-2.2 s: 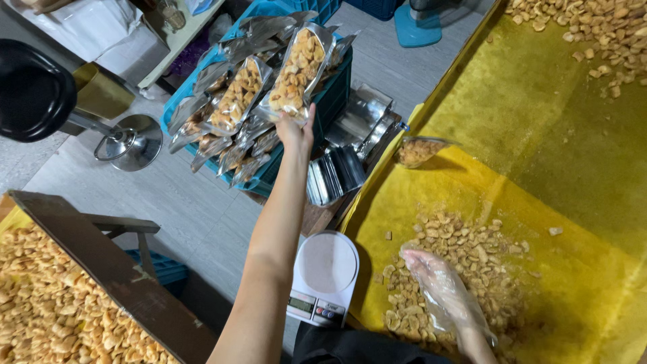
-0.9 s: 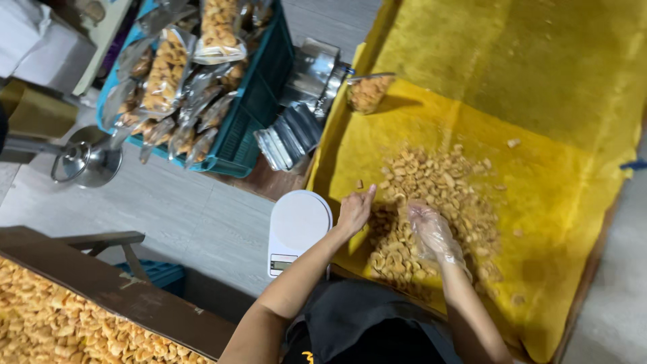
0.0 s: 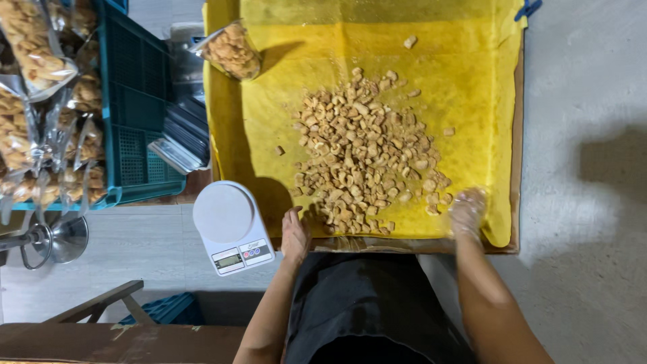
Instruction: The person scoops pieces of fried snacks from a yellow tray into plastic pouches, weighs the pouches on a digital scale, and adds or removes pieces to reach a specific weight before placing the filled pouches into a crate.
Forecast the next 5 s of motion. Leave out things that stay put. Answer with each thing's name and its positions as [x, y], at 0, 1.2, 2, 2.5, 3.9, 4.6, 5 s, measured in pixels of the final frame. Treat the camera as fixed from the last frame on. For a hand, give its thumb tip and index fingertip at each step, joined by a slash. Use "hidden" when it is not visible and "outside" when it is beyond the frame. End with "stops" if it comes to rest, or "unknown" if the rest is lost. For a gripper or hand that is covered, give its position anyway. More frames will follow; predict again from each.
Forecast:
small pile of fried snack pieces: [362, 157] [362, 157] [362, 157] [362, 157] [347, 170] [350, 187] [345, 189]
left hand: [306, 219]/[299, 206] [298, 214]/[296, 208] [298, 217]/[295, 209] [292, 215]/[288, 207] [308, 138]/[294, 124] [286, 144]/[276, 133] [289, 144]/[281, 134]
right hand: [459, 194]/[469, 184] [429, 172]/[423, 166] [429, 132]/[437, 126] [410, 67]/[414, 55] [335, 122]/[306, 108] [309, 159]/[303, 151] [273, 145]/[269, 135]

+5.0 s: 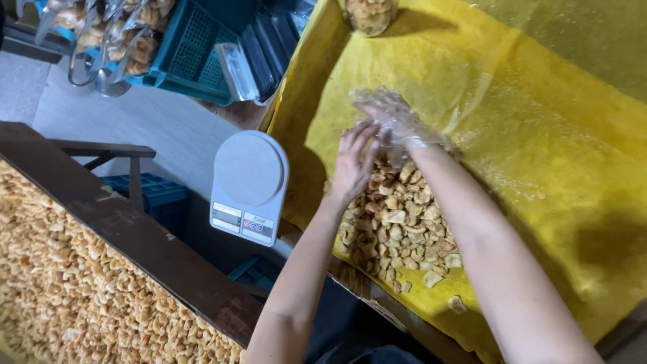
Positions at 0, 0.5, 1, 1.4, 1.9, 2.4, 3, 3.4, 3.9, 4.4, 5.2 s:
small pile of fried snack pieces: [396, 217] [411, 212] [425, 209] [431, 206] [434, 203] [433, 193] [445, 199] [443, 199] [430, 195] [435, 202] [435, 202]
left hand: [376, 143]/[375, 125] [381, 158]/[380, 137] [366, 155]/[365, 133] [396, 152]/[399, 132] [392, 152]/[394, 134] [362, 142]/[364, 126] [410, 154]/[414, 138] [408, 157]/[416, 140] [397, 138]/[403, 144] [258, 64]/[247, 48] [234, 52]/[220, 35]
right hand: [357, 127]/[360, 112] [369, 205]/[366, 181] [347, 250]/[337, 232] [390, 276]/[375, 250] [401, 251]/[386, 236] [424, 284]/[400, 264] [462, 293]/[494, 276] [458, 231]/[479, 213] [435, 189]/[448, 167] [316, 103]/[350, 83] [323, 104]/[340, 88]

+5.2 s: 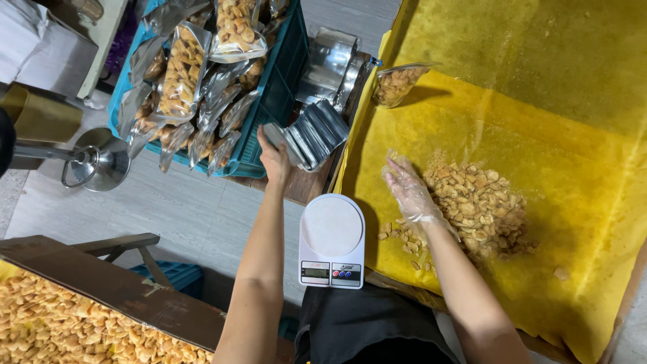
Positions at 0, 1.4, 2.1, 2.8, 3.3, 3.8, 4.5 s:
silver-backed clear pouch: [279, 145] [472, 208] [505, 208] [484, 201] [473, 205] [486, 207] [507, 223]
left hand: [283, 143]/[268, 131] [454, 208]/[466, 190] [495, 224]/[479, 224] [474, 220]/[480, 216] [461, 225]/[481, 199] [452, 229]/[467, 195] [440, 193]/[438, 181]
right hand: [388, 176]/[391, 162] [518, 212]/[521, 197] [527, 233]/[509, 230] [492, 222]/[487, 227] [494, 210]/[484, 224] [496, 215]/[502, 205] [574, 260]/[565, 242]

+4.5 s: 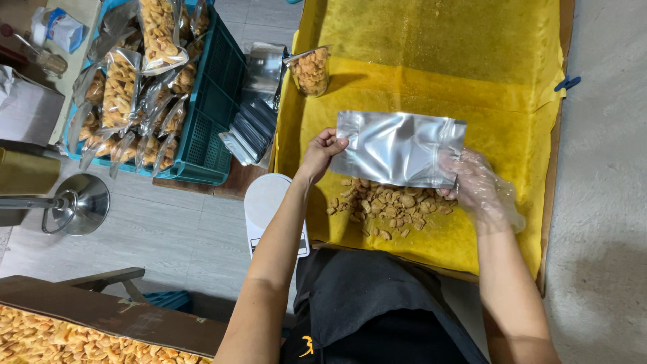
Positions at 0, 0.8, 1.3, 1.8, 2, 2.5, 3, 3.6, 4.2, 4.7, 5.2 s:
silver-backed clear pouch: [399, 149] [393, 153] [404, 149] [409, 148] [410, 150] [405, 151] [446, 180] [495, 199] [442, 166] [319, 144] [317, 143]
left hand: [346, 140]/[348, 134] [350, 140]/[350, 142] [349, 135]/[353, 141] [349, 136]/[356, 140] [355, 138]/[352, 130] [384, 147]/[404, 137] [417, 170]/[461, 161] [484, 191]/[526, 185] [409, 162]/[450, 152] [301, 155]/[324, 126] [299, 152]/[325, 127]
right hand: [445, 159]/[441, 149] [428, 164]/[417, 166] [451, 158]/[445, 162] [464, 157]/[446, 144] [435, 160]/[424, 157] [416, 152]/[408, 131] [468, 155]/[458, 151] [489, 151]/[461, 154] [450, 143]/[444, 147] [367, 174]/[389, 144] [368, 186]/[374, 160]

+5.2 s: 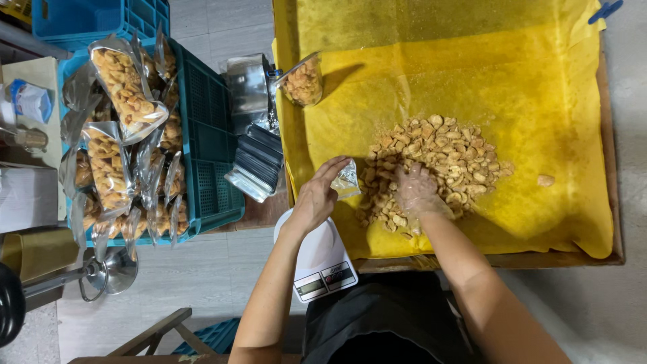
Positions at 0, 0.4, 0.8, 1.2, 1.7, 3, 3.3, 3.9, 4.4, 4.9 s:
silver-backed clear pouch: [345, 180] [357, 177] [398, 164] [428, 157] [439, 155] [382, 175] [373, 180] [391, 171] [427, 157] [416, 163]
left hand: [327, 195]/[349, 160] [339, 191]/[362, 158] [389, 174]/[399, 141] [433, 172]/[439, 138] [444, 173]/[438, 136] [373, 195]/[371, 157] [368, 199]/[365, 161] [389, 188]/[385, 149] [437, 176]/[423, 140] [406, 181]/[408, 144]
right hand: [404, 193]/[403, 162] [408, 201]/[412, 181] [480, 155]/[455, 145] [497, 133]/[487, 125] [501, 121]/[488, 112] [432, 201]/[429, 160] [414, 207]/[421, 179] [466, 155]/[449, 149] [467, 132]/[466, 118] [503, 113]/[503, 99]

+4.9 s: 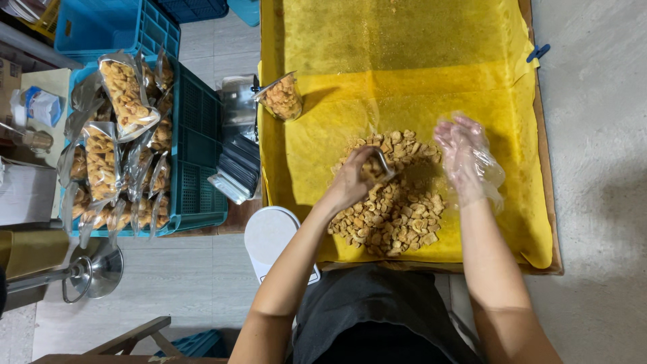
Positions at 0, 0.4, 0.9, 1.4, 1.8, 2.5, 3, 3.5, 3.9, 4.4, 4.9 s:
silver-backed clear pouch: [377, 167] [353, 186] [332, 192] [335, 193] [339, 195] [391, 180] [390, 179] [353, 183] [350, 189] [357, 186] [371, 186]
left hand: [368, 182]/[371, 150] [347, 195]/[350, 173] [325, 208]/[329, 177] [325, 208]/[331, 178] [330, 209]/[337, 177] [395, 195]/[388, 165] [385, 191]/[391, 164] [344, 190]/[346, 166] [342, 200]/[344, 173] [352, 201]/[355, 169] [369, 198]/[370, 168]
right hand: [449, 127]/[450, 117] [418, 154]/[417, 143] [388, 169]/[394, 129] [388, 214]/[386, 175] [406, 209]/[399, 195] [425, 148]/[412, 144] [471, 152]/[462, 152] [425, 226]/[429, 217] [398, 235]/[398, 212] [419, 164]/[411, 166] [383, 170]/[369, 162]

